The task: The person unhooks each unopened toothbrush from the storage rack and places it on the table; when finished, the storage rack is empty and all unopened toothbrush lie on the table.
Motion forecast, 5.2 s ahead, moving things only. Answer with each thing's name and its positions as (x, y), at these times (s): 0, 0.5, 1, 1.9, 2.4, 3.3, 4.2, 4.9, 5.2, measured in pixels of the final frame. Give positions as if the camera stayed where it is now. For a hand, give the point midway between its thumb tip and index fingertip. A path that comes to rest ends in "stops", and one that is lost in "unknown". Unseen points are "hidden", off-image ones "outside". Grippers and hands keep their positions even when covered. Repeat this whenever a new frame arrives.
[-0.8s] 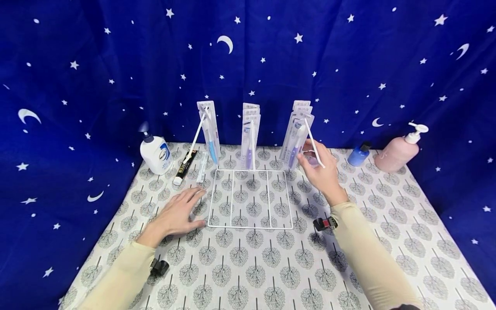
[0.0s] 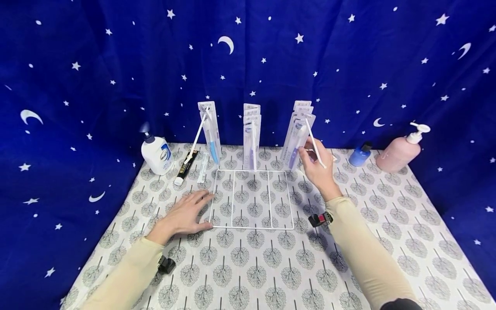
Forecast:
packaged purple toothbrush: (298, 144) (298, 144) (299, 146) (303, 154) (305, 162) (310, 179) (330, 195) (308, 209) (304, 211)
right hand: (310, 145) (310, 145) (312, 148) (315, 158) (317, 166) (322, 181) (343, 197) (321, 199) (315, 200)

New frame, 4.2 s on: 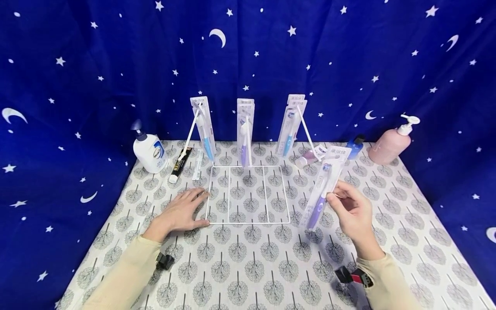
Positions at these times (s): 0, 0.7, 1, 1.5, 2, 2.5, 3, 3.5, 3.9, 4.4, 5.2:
packaged purple toothbrush: (325, 189) (303, 202) (299, 205) (298, 207) stops
right hand: (337, 190) (316, 193) (310, 194) (308, 196) (310, 198) (312, 191) (320, 150) (310, 128) (306, 128) (303, 129) (306, 135)

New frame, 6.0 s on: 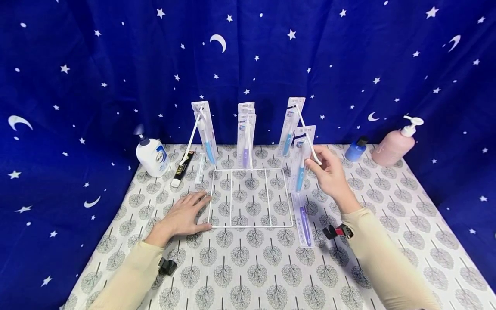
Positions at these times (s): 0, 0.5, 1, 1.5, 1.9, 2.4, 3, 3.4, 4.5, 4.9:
packaged blue toothbrush: (302, 160) (307, 180) (317, 189) (333, 191) (328, 200) (321, 209) (315, 211) stops
right hand: (315, 158) (322, 177) (331, 187) (349, 183) (341, 185) (330, 192) (324, 194) (325, 196) (328, 179) (325, 147)

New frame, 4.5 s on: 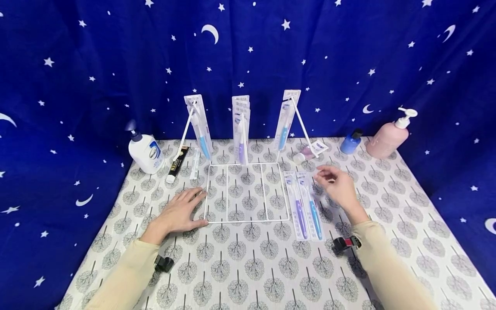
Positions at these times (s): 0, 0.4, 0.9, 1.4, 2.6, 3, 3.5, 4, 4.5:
packaged blue toothbrush: (287, 121) (287, 121) (287, 121) (286, 121) (290, 130) (292, 139) (297, 154) (302, 169) (308, 185)
right hand: (324, 173) (321, 141) (304, 123) (296, 123) (303, 135) (306, 144) (311, 158) (318, 173) (324, 189)

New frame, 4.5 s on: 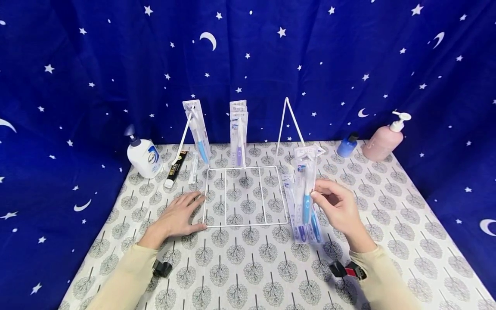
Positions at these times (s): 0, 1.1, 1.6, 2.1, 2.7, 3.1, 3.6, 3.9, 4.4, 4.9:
packaged blue toothbrush: (305, 187) (331, 192) (327, 202) (323, 204) (321, 204) (320, 205) (314, 192) stops
right hand: (321, 191) (345, 190) (338, 195) (335, 198) (336, 200) (336, 201) (324, 189) (306, 178) (282, 162) (262, 149)

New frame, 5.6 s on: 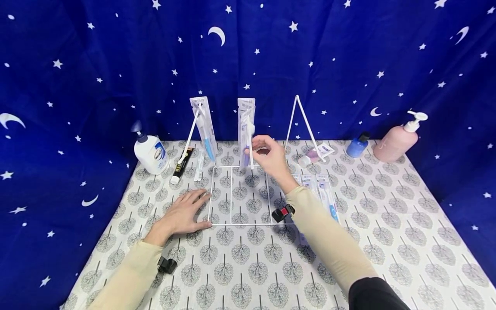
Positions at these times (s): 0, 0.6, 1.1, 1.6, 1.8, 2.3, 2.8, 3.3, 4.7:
packaged purple toothbrush: (246, 139) (247, 142) (247, 146) (248, 156) (248, 162) (249, 180) (249, 190) (255, 201) (348, 194)
right hand: (258, 147) (255, 151) (257, 153) (258, 165) (258, 171) (259, 187) (260, 201) (268, 215) (361, 192)

